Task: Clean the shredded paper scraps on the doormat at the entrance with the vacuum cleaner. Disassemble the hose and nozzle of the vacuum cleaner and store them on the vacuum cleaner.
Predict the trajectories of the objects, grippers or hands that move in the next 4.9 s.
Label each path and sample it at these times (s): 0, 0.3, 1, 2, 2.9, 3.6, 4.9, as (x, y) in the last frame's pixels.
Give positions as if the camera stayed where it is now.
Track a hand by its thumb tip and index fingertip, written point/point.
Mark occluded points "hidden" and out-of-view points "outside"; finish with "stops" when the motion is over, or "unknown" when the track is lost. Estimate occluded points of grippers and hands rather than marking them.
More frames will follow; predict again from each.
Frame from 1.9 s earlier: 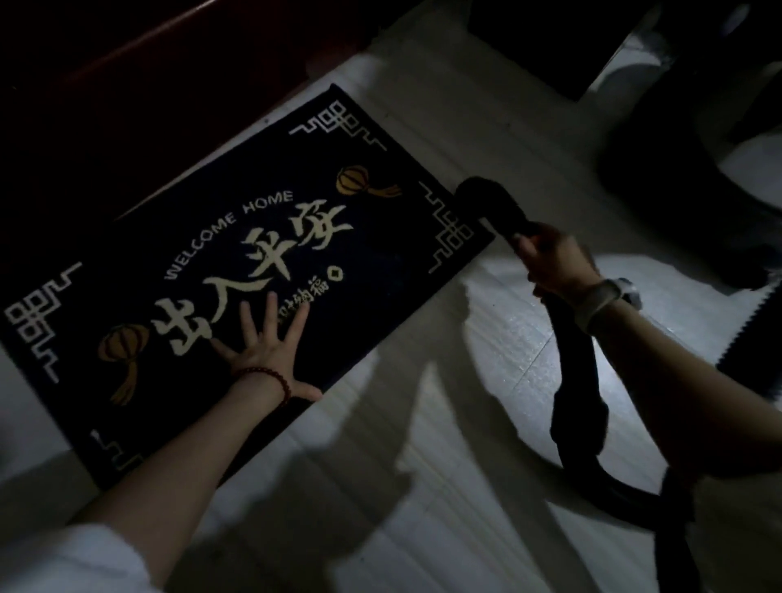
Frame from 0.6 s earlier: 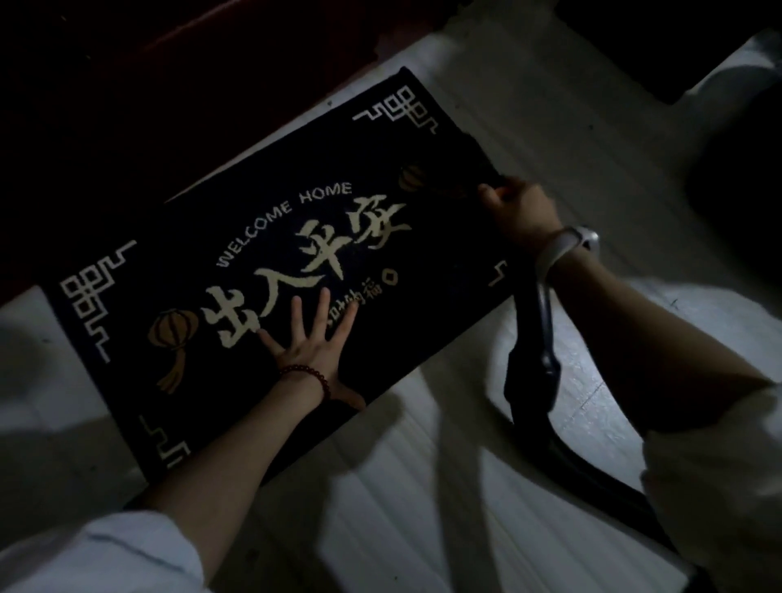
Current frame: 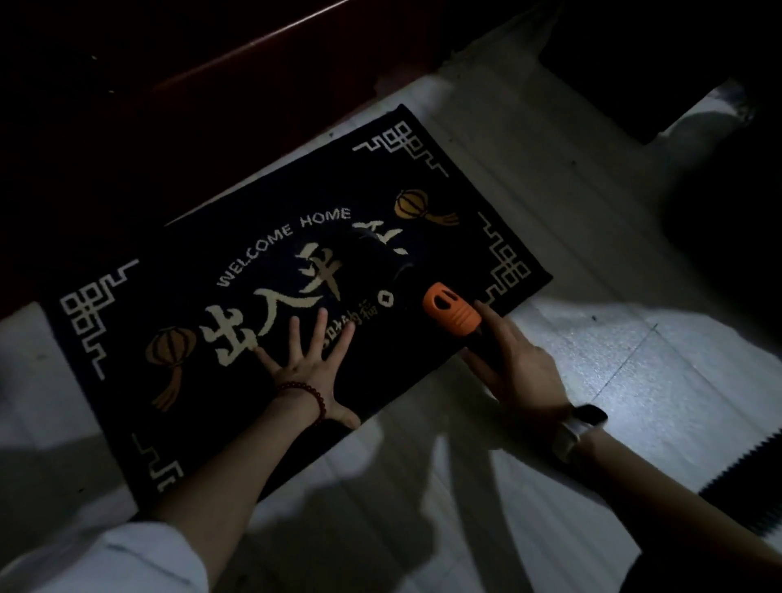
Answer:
black vacuum hose with orange collar and nozzle: (470, 330) (477, 288) (463, 196) (392, 378) hidden hidden hidden
left hand: (360, 425)/(348, 321) (361, 426)/(349, 321) (361, 424)/(349, 321) (246, 482)/(191, 422) unknown
right hand: (462, 353)/(474, 298) (479, 314)/(497, 298) (452, 203)/(478, 204) (386, 413)/(415, 393) unknown

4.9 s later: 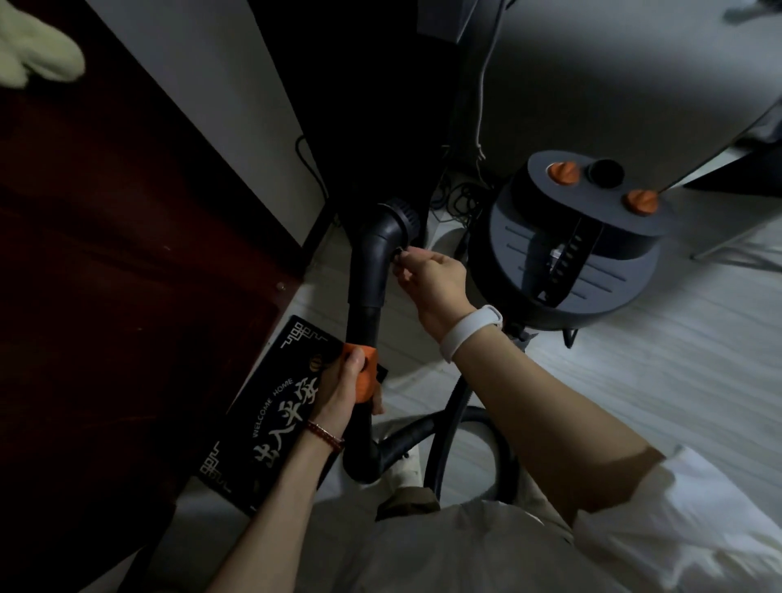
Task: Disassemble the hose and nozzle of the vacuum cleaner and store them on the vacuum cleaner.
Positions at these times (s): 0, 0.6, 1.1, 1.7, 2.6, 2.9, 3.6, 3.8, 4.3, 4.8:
black vacuum hose with orange collar and nozzle: (359, 410) (572, 263) (576, 224) (559, 239) (530, 232) (543, 203) (589, 266) (601, 304) (639, 327) (644, 331)
left hand: (371, 343)/(374, 380) (591, 236)/(575, 263) (604, 201)/(564, 228) (581, 211)/(541, 236) (555, 208)/(514, 234) (567, 181)/(533, 209) (612, 261)/(594, 274) (623, 329)/(580, 309) (552, 354)/(558, 316) (549, 290)/(489, 294)
right hand: (399, 257)/(397, 250) (613, 217)/(600, 208) (636, 197)/(629, 197) (635, 195)/(641, 198) (559, 163)/(565, 158) (561, 164)/(562, 151) (611, 243)/(593, 216) (640, 271)/(641, 241) (706, 348)/(694, 301) (706, 359)/(702, 315)

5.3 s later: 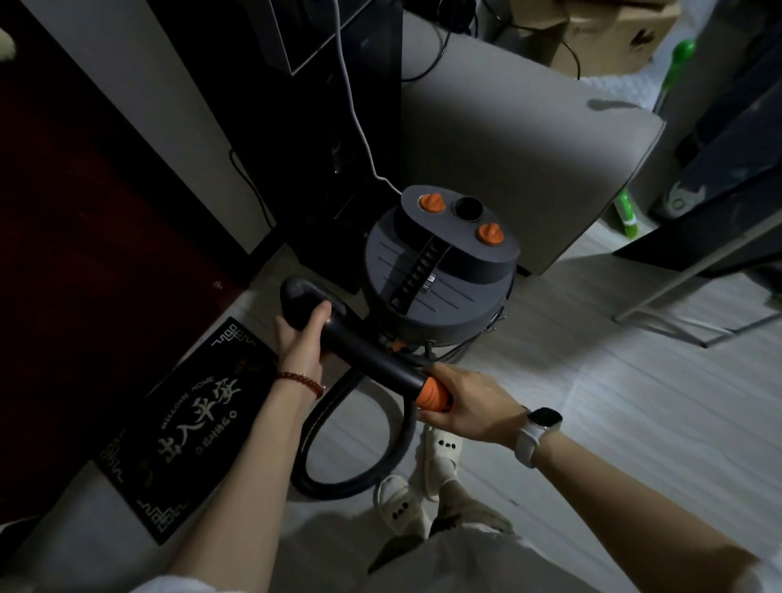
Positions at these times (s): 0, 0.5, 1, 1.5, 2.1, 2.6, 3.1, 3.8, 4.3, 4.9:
black vacuum hose with orange collar and nozzle: (367, 355) (300, 303) (347, 296) (448, 165) (593, 171) (628, 312) (611, 449) (462, 471) (363, 353) (379, 323)
left hand: (327, 305)/(298, 298) (306, 286)/(237, 240) (357, 372)/(325, 312) (372, 221)/(328, 173) (492, 241)/(474, 215) (496, 277)/(484, 246) (536, 478)/(531, 465) (451, 513)/(433, 503) (342, 358)/(332, 339) (340, 304)/(344, 287)
right hand: (410, 412)/(414, 370) (372, 336)/(367, 319) (278, 250)/(291, 253) (462, 190)/(444, 142) (593, 191)/(602, 168) (632, 351)/(653, 325) (612, 493)/(624, 468) (476, 467)/(481, 422) (374, 363)/(386, 341) (399, 359)/(396, 330)

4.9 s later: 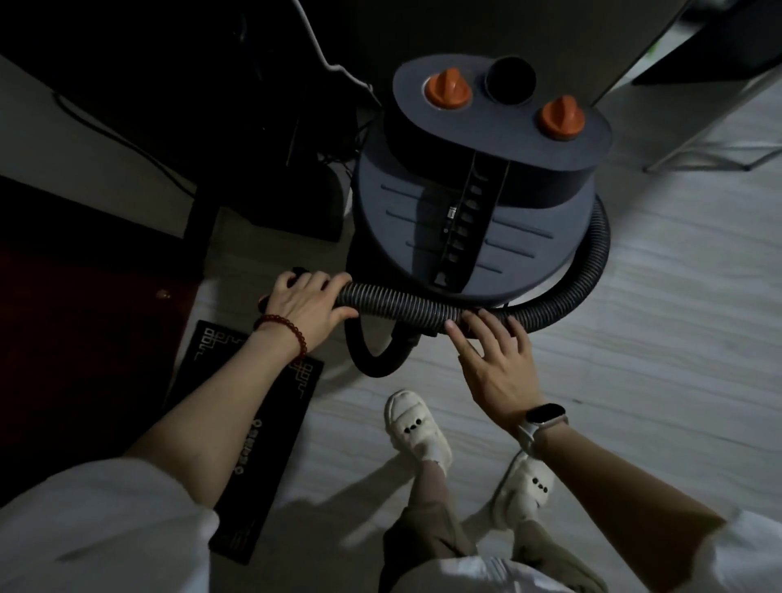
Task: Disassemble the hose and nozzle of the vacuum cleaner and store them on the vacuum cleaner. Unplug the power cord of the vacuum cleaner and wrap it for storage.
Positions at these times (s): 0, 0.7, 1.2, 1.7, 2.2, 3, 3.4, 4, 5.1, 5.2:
black vacuum hose with orange collar and nozzle: (422, 312) (444, 320) (696, 236) stops
grey canister vacuum cleaner with orange knobs: (479, 183) (479, 183) (474, 191) (518, 235) (654, 279) (720, 303) stops
black power cord with plug: hidden hidden hidden (405, 147) (405, 147) (405, 147) (455, 175) (445, 197) (496, 153) (510, 122)
left hand: (355, 302)/(347, 271) (399, 299)/(368, 273) (401, 248)/(361, 200) (467, 177)/(416, 128) (671, 305)/(637, 248) (477, 113)/(474, 111) (471, 159)/(473, 151) (463, 182)/(468, 167) (522, 86)/(535, 82) (539, 86)/(559, 83)
right hand: (469, 353)/(452, 316) (466, 378)/(445, 316) (448, 205)/(503, 175) (549, 252)/(581, 211) outside (544, 154)/(554, 135) (489, 170)/(499, 151) (476, 178)/(476, 181) (523, 206)/(516, 193) (535, 204)/(529, 200)

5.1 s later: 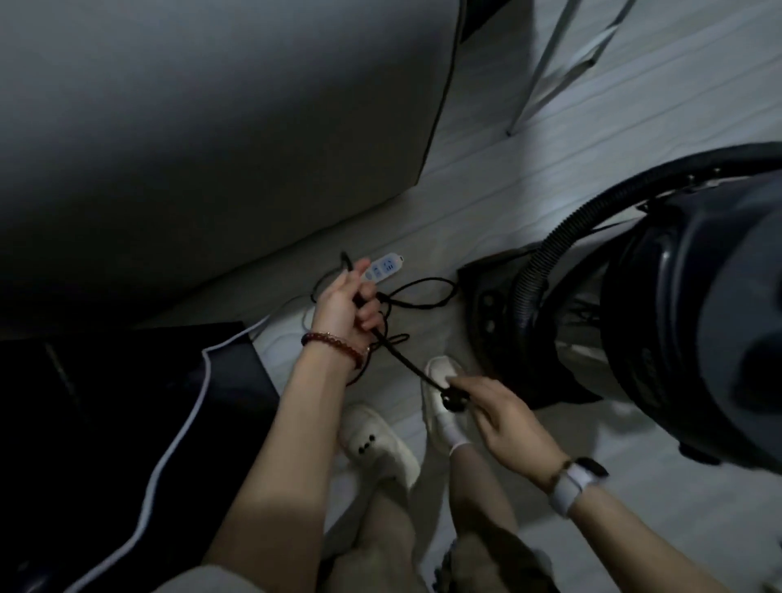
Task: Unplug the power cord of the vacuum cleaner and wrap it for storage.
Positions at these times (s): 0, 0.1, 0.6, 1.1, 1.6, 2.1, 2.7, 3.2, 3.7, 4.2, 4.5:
black power cord with plug: (385, 328) (379, 325) (450, 492) outside outside outside hidden outside outside outside outside
left hand: (358, 269)/(370, 263) (382, 301)/(404, 291) outside outside outside outside unknown
right hand: (464, 396)/(444, 378) (479, 399)/(465, 381) (499, 439)/(507, 443) outside outside outside unknown

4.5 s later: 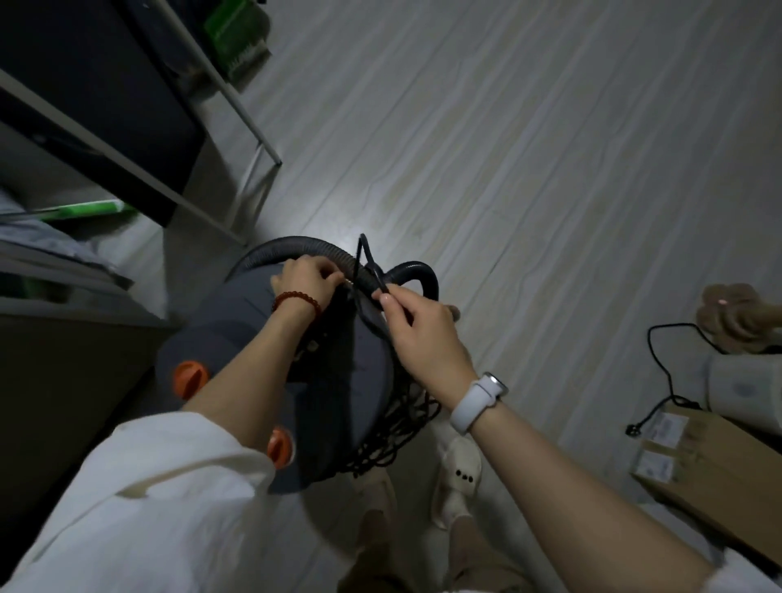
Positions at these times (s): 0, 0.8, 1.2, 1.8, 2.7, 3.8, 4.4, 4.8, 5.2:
grey canister vacuum cleaner with orange knobs: (293, 373) (293, 373) (293, 373) (293, 373) (293, 373) (293, 373) (293, 373) (279, 379) (275, 373)
black power cord with plug: (364, 263) (311, 310) (356, 291) (340, 317) (313, 326) (268, 272) (242, 268) (219, 270) (199, 312)
left hand: (341, 271)/(338, 275) (284, 231)/(289, 251) (299, 234)/(305, 241) (295, 222)/(313, 227) (223, 272)/(244, 276) (195, 259)/(184, 273) (174, 262)/(158, 273) (191, 262)/(178, 271) (174, 325)/(182, 323)
right hand: (384, 290)/(371, 296) (326, 359)/(326, 365) (428, 313)/(417, 311) (385, 351)/(366, 359) (373, 293)/(379, 297) (358, 277)/(367, 286) (323, 281)/(320, 269) (257, 290)/(279, 259) (259, 273)/(286, 248)

